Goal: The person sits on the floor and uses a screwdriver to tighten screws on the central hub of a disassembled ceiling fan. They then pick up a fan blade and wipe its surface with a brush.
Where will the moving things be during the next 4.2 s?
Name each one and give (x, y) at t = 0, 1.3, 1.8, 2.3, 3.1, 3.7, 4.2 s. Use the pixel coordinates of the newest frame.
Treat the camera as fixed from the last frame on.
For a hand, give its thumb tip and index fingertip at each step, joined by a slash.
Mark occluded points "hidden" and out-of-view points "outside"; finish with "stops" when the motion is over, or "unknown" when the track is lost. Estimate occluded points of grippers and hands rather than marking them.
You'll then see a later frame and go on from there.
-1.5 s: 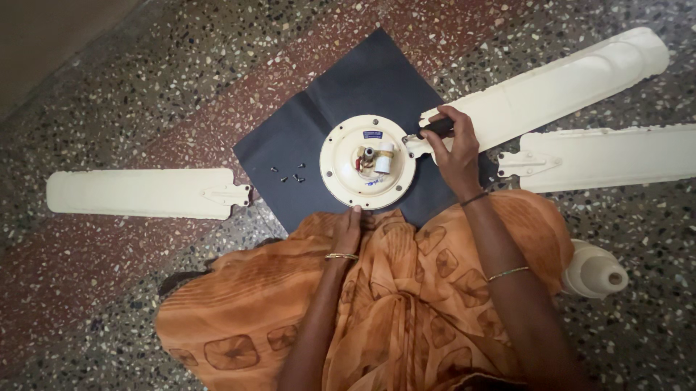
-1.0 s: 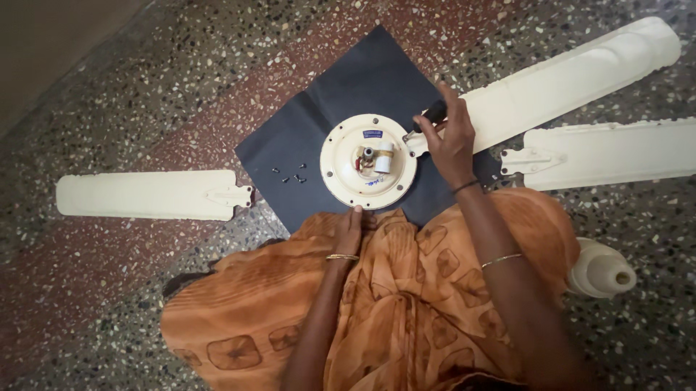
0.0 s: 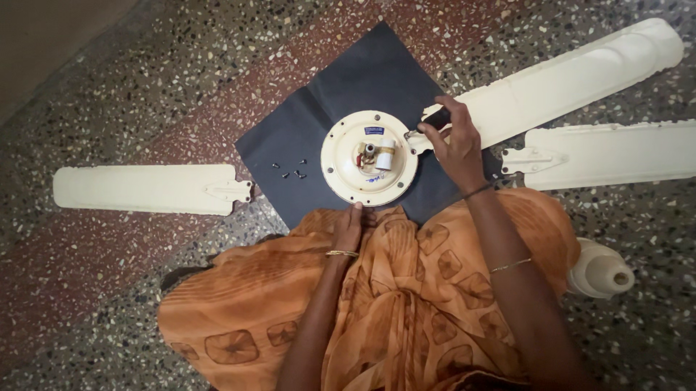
black-handled screwdriver: (433, 122) (422, 121) (419, 124) (425, 121) (431, 120) (426, 122) (426, 124)
left hand: (357, 202)/(370, 212) (374, 200)/(375, 200) (374, 201)/(376, 202) (384, 196)/(382, 199) stops
right hand: (421, 124)/(439, 97) (411, 129)/(423, 108) (415, 135)/(417, 115) (416, 110)/(448, 100) (431, 99)/(461, 104) (425, 112)/(447, 100) (429, 124)/(443, 105)

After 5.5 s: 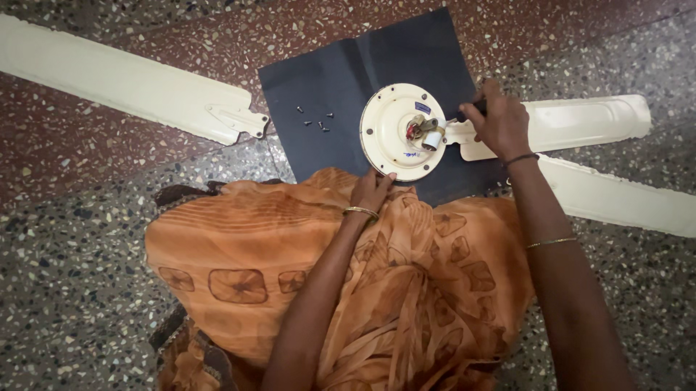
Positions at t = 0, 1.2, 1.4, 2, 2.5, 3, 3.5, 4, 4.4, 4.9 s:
right hand: (463, 105)/(480, 100) (474, 126)/(470, 100) (454, 113)/(480, 94) (459, 110)/(481, 101) (459, 111)/(478, 99) (461, 113)/(475, 96) (463, 120)/(464, 107) (462, 122)/(467, 99) (456, 109)/(478, 104) (461, 111)/(473, 123)

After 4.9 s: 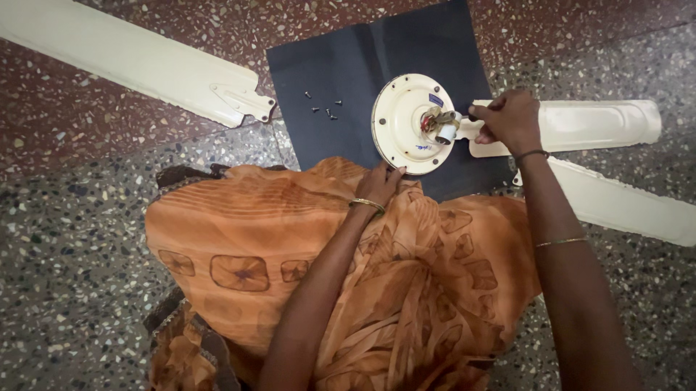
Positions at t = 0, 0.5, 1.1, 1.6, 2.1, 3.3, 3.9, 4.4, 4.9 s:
left hand: (404, 168)/(394, 168) (404, 169)/(396, 169) (405, 169)/(396, 168) (406, 169)/(396, 169) (407, 169)/(397, 168) (408, 168)/(398, 166) (409, 168)/(398, 167) (394, 150)/(392, 152) (391, 150)/(392, 150)
right hand: (473, 108)/(484, 121) (473, 119)/(494, 134) (489, 115)/(478, 113) (480, 119)/(495, 116) (482, 117)/(479, 110) (477, 101)/(501, 95) (474, 107)/(496, 100) (493, 118)/(487, 120) (495, 121)/(501, 95)

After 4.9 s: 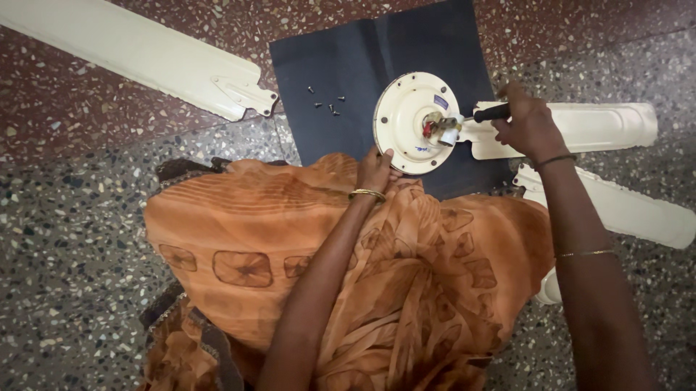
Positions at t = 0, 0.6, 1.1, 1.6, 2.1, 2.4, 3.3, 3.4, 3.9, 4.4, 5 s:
right hand: (497, 122)/(503, 97) (495, 113)/(494, 101) (480, 99)/(514, 78) (489, 108)/(496, 85) (487, 95)/(503, 90) (489, 107)/(493, 93) (492, 109)/(497, 82) (482, 112)/(503, 84) (499, 98)/(516, 82) (483, 99)/(509, 85) (492, 108)/(493, 85)

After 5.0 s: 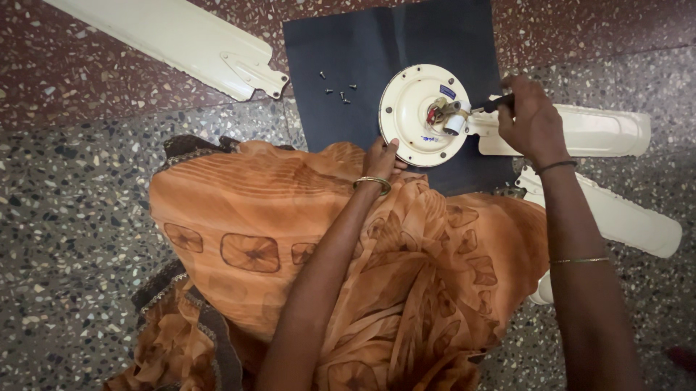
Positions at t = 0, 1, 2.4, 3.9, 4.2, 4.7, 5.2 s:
right hand: (503, 106)/(506, 84) (496, 99)/(509, 93) (499, 87)/(522, 89) (499, 97)/(514, 100) (504, 99)/(514, 91) (505, 114)/(500, 102) (498, 109)/(496, 96)

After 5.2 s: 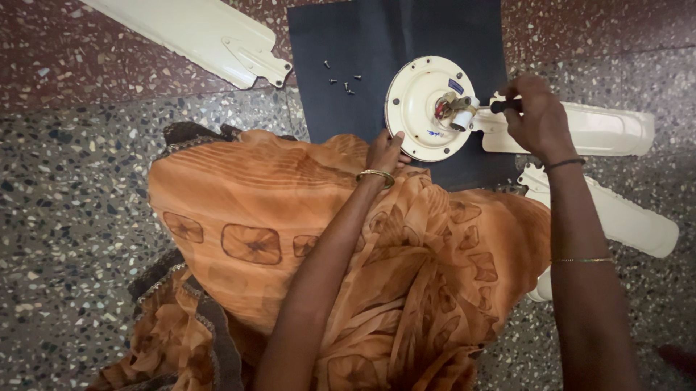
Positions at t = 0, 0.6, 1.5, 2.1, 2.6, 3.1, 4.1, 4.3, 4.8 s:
black-handled screwdriver: (501, 106) (512, 111) (499, 146) (476, 133) (472, 135) (472, 137) (475, 138) (474, 139) (466, 135)
left hand: (402, 131)/(402, 136) (397, 132)/(399, 136) (365, 146)/(366, 151) (368, 148)/(369, 158) stops
right hand: (510, 106)/(509, 92) (525, 120)/(517, 110) (488, 140)/(489, 136) (470, 128)/(479, 126) (466, 131)/(472, 129) (467, 132)/(472, 127) (469, 138)/(477, 128) (469, 133)/(478, 130) (461, 132)/(467, 129)

